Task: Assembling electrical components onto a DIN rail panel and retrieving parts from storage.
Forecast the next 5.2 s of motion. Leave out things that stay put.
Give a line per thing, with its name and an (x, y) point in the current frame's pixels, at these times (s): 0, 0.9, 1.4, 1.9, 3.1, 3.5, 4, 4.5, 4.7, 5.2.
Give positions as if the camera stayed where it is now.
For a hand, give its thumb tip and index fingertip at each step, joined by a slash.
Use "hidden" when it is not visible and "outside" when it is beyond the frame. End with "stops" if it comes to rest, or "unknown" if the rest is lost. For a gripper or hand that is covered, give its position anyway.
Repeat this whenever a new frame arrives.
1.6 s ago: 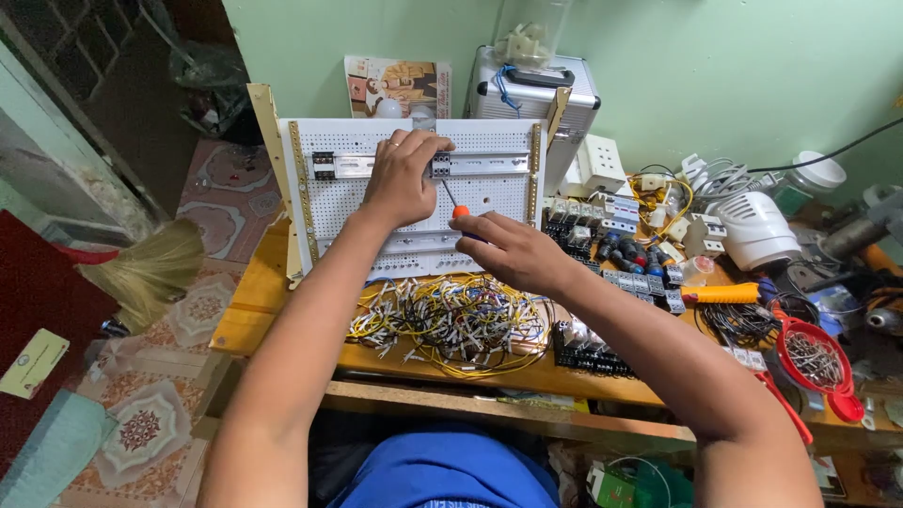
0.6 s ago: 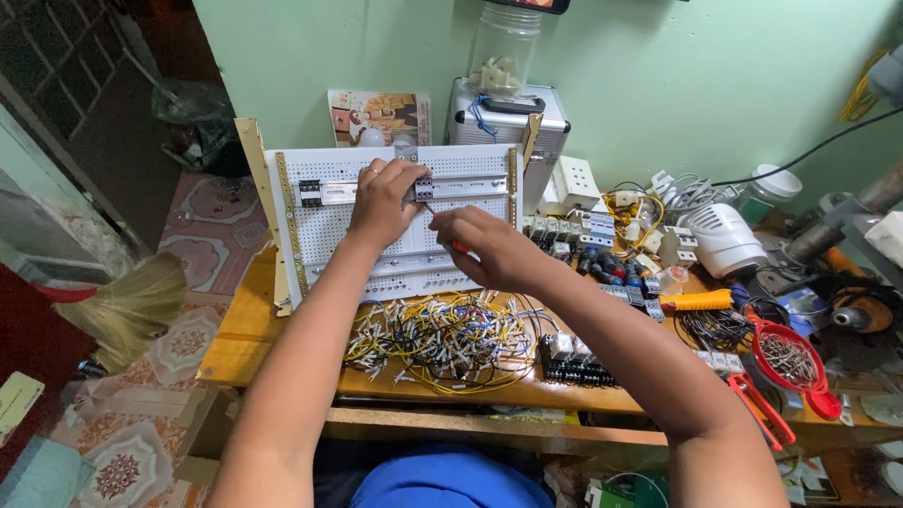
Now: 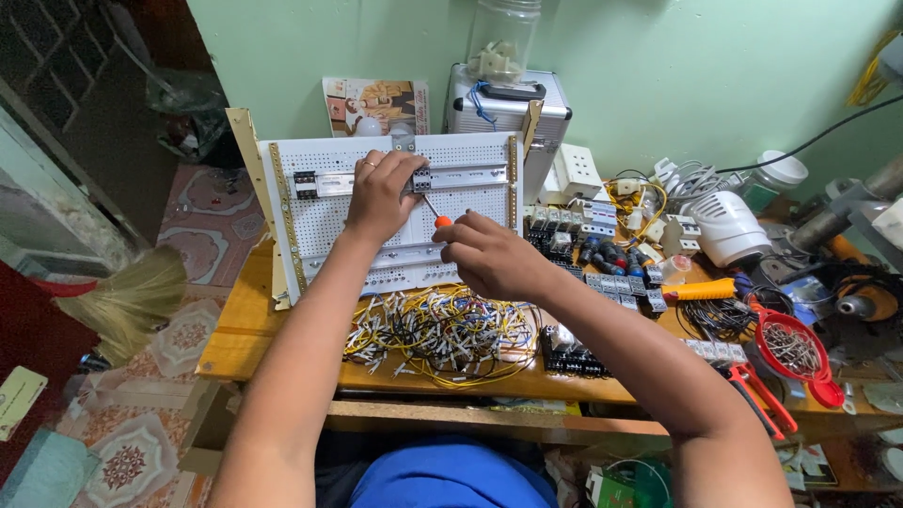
orange and blue screwdriver: (443, 223) (438, 228) (436, 213) (441, 226) (434, 227) (438, 206) (458, 219) (465, 189) (442, 187) (419, 188)
right hand: (458, 256)/(449, 262) (445, 267)/(442, 270) (454, 242)/(443, 251) (452, 263)/(447, 270) (443, 266)/(440, 271) (457, 234)/(447, 245) (456, 223)/(443, 230) (445, 196)/(436, 186) (428, 197)/(425, 177) (416, 200)/(419, 170)

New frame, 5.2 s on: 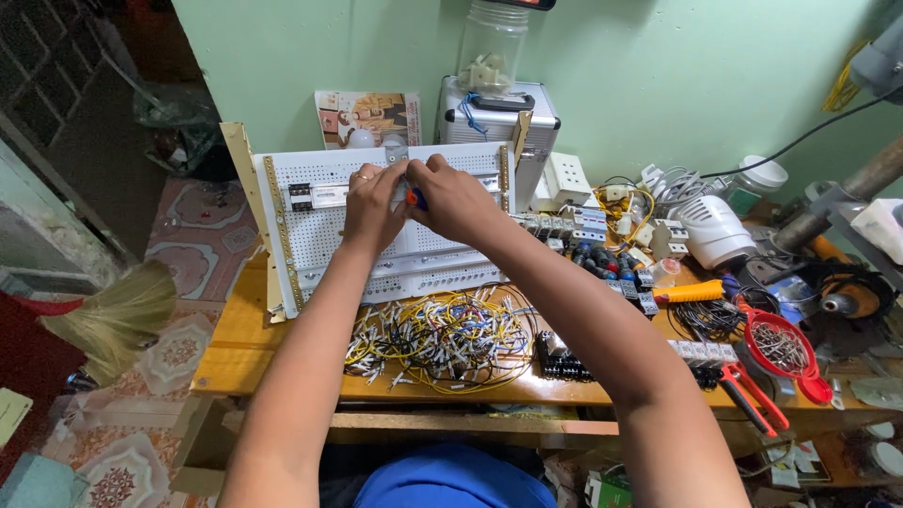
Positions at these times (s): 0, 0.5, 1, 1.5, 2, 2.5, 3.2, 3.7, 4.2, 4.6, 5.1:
orange and blue screwdriver: (413, 198) (417, 181) (440, 165) (631, 221) (651, 290) (641, 292) (562, 266) (344, 251) (324, 233) (293, 229) (285, 230)
grey and black relay socket: (413, 172) (418, 167) (425, 162) (601, 221) (634, 294) (621, 287) stops
left hand: (415, 198)/(407, 167) (422, 193)/(411, 163) (423, 195)/(413, 158) (418, 190)/(406, 162) (422, 181)/(405, 155) (419, 180)/(403, 156) (324, 196)/(296, 158) (289, 203)/(292, 169) (292, 199)/(278, 165) stops
right hand: (411, 209)/(413, 180) (418, 196)/(421, 168) (438, 178)/(441, 152) (614, 233)/(614, 202) (645, 303)/(646, 287) (628, 313)/(638, 294) (537, 278)/(536, 243) (361, 291)/(350, 273) (334, 271)/(313, 262) (310, 272)/(291, 265) (295, 270)/(281, 264)

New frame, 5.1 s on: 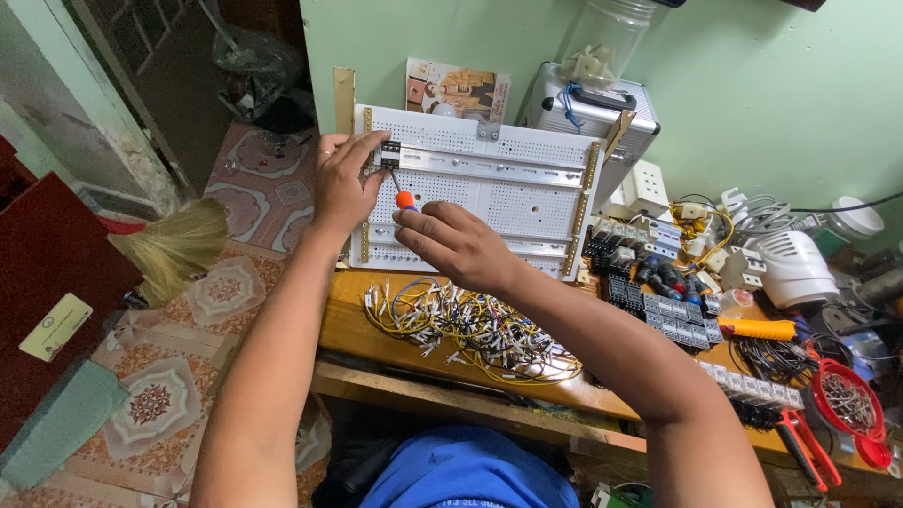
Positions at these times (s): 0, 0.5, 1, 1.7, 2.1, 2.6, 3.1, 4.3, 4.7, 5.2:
orange and blue screwdriver: (405, 200) (399, 195) (414, 191) (441, 186) (536, 233) (663, 321) (761, 340) (809, 331) (772, 471) (680, 434)
black relay socket: (389, 155) (389, 155) (393, 153) (399, 149) (488, 203) (642, 308) (732, 328) stops
left hand: (390, 168)/(388, 134) (388, 170)/(391, 133) (385, 167)/(393, 135) (397, 159)/(391, 130) (501, 224)/(490, 180) (651, 361)/(667, 294) (456, 314)/(435, 263) (390, 304)/(374, 286) (390, 308)/(378, 294) (529, 364)/(521, 333)
right hand: (407, 241)/(395, 233) (396, 229)/(387, 223) (400, 179)/(386, 172) (432, 178)/(422, 177) (517, 230)/(505, 208) (639, 339)/(648, 301) (751, 361)/(752, 337) (780, 349)/(807, 323) (754, 487)/(747, 465) (662, 439)/(663, 438)

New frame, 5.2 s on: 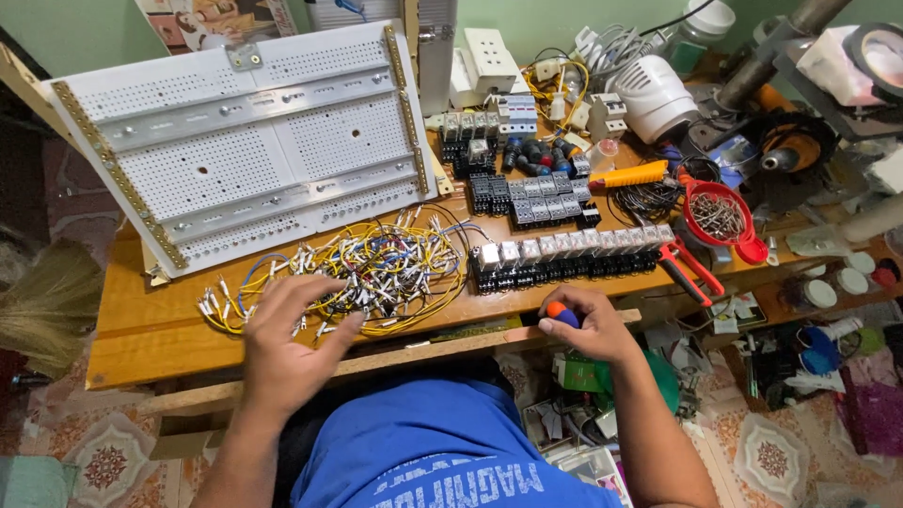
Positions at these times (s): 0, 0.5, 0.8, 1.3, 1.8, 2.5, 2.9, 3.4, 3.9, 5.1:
orange and blue screwdriver: (557, 310) (559, 308) (558, 306) (559, 309) (557, 309) (627, 104) (621, 102) (634, 97) (554, 36) (100, 147)
grey two-pole circuit breaker: (607, 116) (607, 116) (607, 116) (607, 116) (607, 116) (610, 116) (611, 119) (618, 110) (514, 43) (106, 142)
left hand: (360, 318)/(343, 288) (505, 300)/(517, 228) (495, 294)/(509, 229) (495, 298)/(503, 235) (495, 297)/(503, 239) (199, 238)/(168, 232) (166, 203)/(104, 193) (182, 204)/(131, 194) (193, 215)/(130, 196) (178, 216)/(109, 198)
right hand: (541, 323)/(546, 319) (540, 319)/(540, 311) (539, 317)/(540, 309) (540, 319)/(540, 311) (538, 321)/(539, 312) (625, 116)/(617, 101) (630, 138)/(605, 88) (638, 108)/(616, 82) (557, 60)/(520, 5) (127, 167)/(74, 122)

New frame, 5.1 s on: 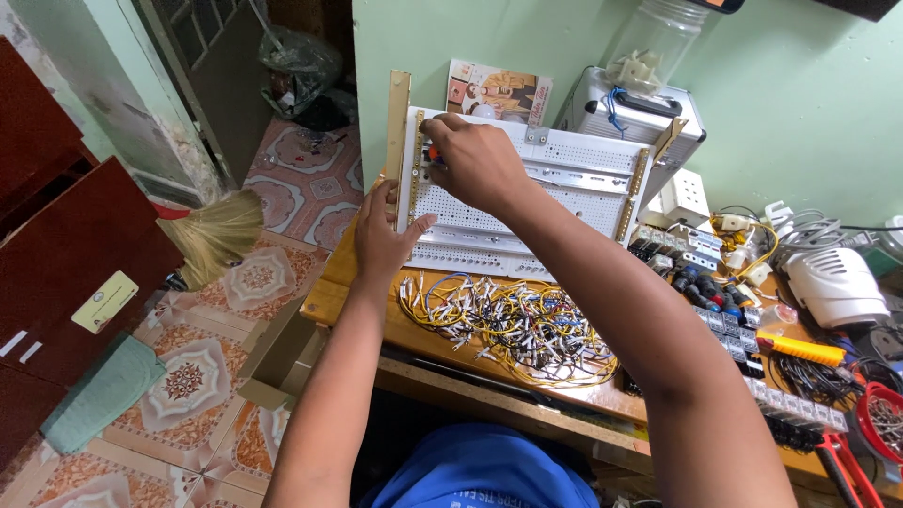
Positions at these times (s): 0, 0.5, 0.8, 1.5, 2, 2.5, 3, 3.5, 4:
orange and blue screwdriver: (433, 152) (439, 173) (444, 163) (433, 142) (433, 143) (474, 137) (503, 199) hidden hidden
grey two-pole circuit breaker: (427, 150) (433, 175) (435, 170) (429, 153) (430, 155) (446, 149) (432, 209) (444, 163) hidden
left hand: (435, 214)/(395, 184) (435, 218)/(395, 183) (436, 216)/(397, 184) (432, 218)/(398, 187) (431, 218)/(398, 188) (432, 214)/(393, 178) (414, 214)/(430, 199) (407, 198)/(380, 181) (437, 220)/(398, 185)
right hand: (438, 171)/(431, 133) (430, 202)/(428, 138) (438, 190)/(432, 134) (434, 175)/(424, 123) (432, 178)/(421, 113) (445, 176)/(448, 113) (460, 237)/(447, 169) (442, 190)/(450, 144) (424, 175)/(436, 138)

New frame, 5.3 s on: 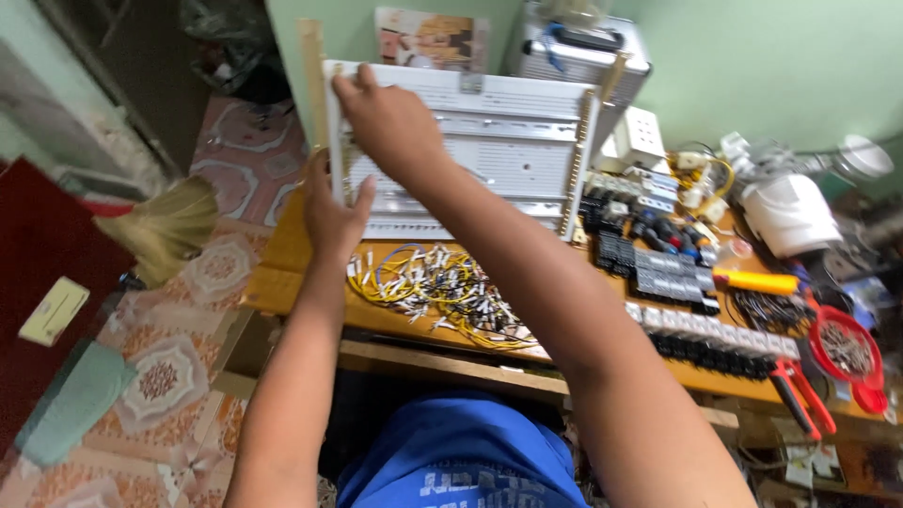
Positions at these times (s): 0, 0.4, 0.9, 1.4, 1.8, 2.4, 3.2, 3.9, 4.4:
orange and blue screwdriver: hidden hidden hidden (533, 359) (550, 357) stops
left hand: (369, 179)/(323, 149) (369, 180)/(327, 151) (367, 181)/(330, 156) (369, 138)/(323, 72) (376, 149)/(358, 48) (386, 151)/(358, 69) (386, 156)/(361, 64) (395, 174)/(375, 59) (367, 157)/(370, 70)
right hand: (366, 116)/(346, 91) (373, 119)/(357, 101) (383, 150)/(356, 86) (508, 373)/(487, 358) (525, 369)/(507, 348) stops

